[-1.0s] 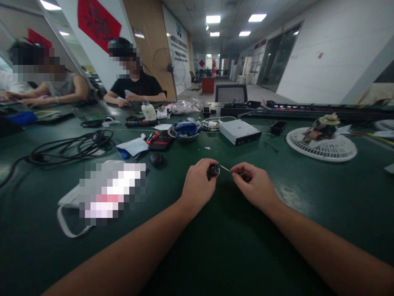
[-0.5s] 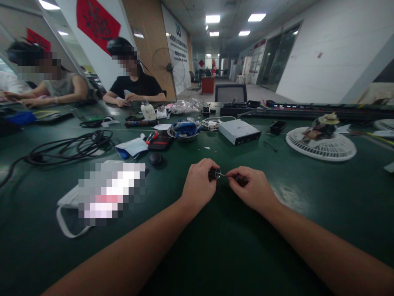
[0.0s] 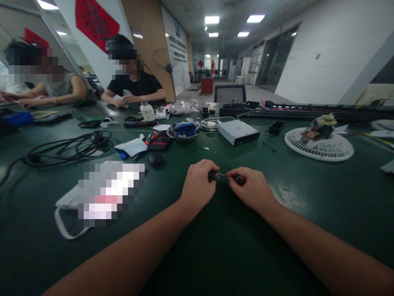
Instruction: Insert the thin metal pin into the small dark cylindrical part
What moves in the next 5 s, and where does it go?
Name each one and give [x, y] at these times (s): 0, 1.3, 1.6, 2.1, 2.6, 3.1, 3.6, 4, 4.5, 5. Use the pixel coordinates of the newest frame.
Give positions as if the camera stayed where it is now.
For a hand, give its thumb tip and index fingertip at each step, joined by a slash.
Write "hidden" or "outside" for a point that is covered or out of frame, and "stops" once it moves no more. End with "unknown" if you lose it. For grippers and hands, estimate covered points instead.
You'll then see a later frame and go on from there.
left hand: [211, 177]/[218, 173] [210, 173]/[213, 164] [216, 178]/[220, 171] [221, 182]/[225, 175] [221, 184]/[226, 177] [221, 184]/[226, 178] [210, 175]/[215, 168] [212, 177]/[218, 172] stops
right hand: [231, 180]/[226, 178] [224, 186]/[225, 186] [227, 176]/[228, 176] [228, 178]/[226, 174] [228, 177]/[227, 175] [227, 178]/[227, 174] [229, 179]/[224, 177] stops

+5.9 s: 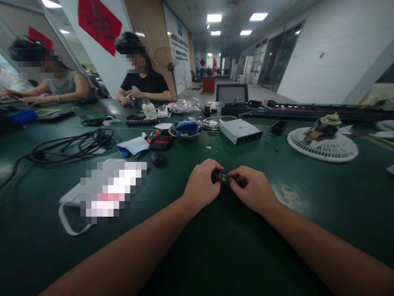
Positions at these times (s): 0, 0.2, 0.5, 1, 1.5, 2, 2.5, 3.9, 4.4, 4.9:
small dark cylindrical part: [219, 176] [218, 174] [210, 166] [221, 175] [221, 178] [214, 170] [215, 172] stops
thin metal pin tool with red-black handle: [237, 178] [237, 178] [231, 178] [244, 172] [240, 173] [236, 176] stops
left hand: [216, 179]/[222, 172] [218, 177]/[223, 169] [213, 170]/[214, 160] [223, 181]/[230, 171] [225, 183]/[233, 175] [213, 174]/[218, 165] [213, 176]/[220, 169] stops

